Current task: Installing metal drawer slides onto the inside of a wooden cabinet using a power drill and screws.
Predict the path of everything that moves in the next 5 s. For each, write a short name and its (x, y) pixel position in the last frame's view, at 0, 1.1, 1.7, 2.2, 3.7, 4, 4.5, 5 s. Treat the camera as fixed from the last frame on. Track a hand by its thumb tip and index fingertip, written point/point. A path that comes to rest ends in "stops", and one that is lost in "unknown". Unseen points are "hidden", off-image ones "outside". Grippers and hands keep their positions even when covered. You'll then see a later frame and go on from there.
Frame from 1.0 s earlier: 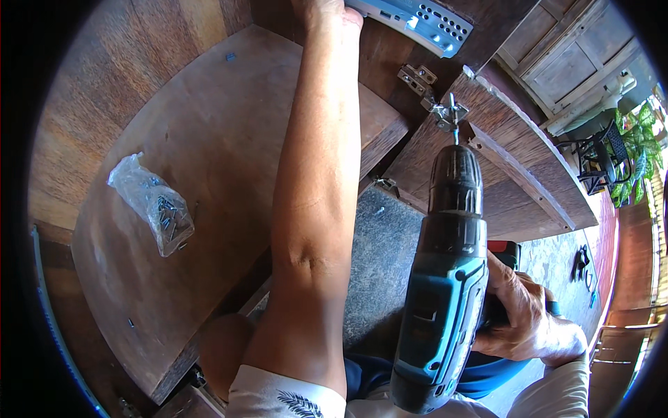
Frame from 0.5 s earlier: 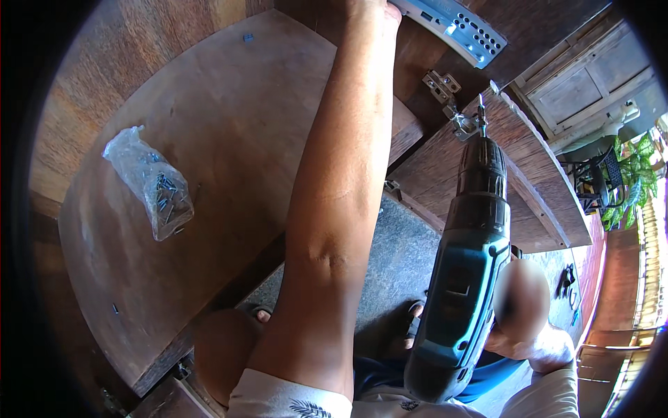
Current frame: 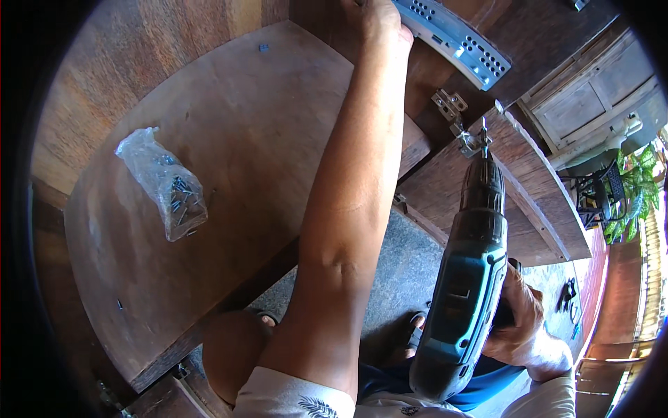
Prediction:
teal and black cordless drill: (470, 274) (466, 273) (465, 268) (465, 269) (440, 282) (438, 280) (452, 269) (446, 226)
perforated metal drawer slide: (430, 21) (417, 14) (415, 14) (411, 15) (406, 16) (406, 16) (417, 21) (440, 31)
right hand: (447, 346)/(482, 247) (446, 343)/(479, 249) (442, 334)/(472, 259) (443, 341)/(474, 248) (445, 343)/(470, 259) (446, 343)/(472, 260) (450, 332)/(483, 245) (442, 306)/(482, 204)

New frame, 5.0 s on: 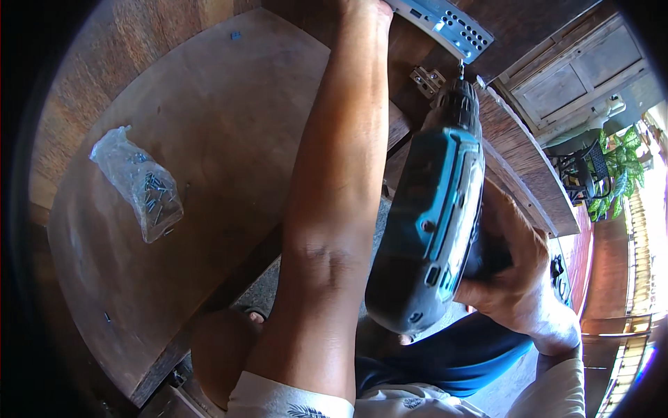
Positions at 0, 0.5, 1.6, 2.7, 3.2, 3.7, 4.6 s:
teal and black cordless drill: (433, 204) (415, 176) (432, 162) (377, 234) (389, 213) (453, 162) (445, 139)
perforated metal drawer slide: (417, 10) (418, 6) hidden (368, 9) outside outside outside
right hand: (435, 289)/(469, 179) (408, 276)/(455, 151) (430, 250)/(466, 133) (410, 296)/(429, 200) (420, 286)/(442, 185) (451, 243)/(485, 144) (441, 217)/(473, 125)

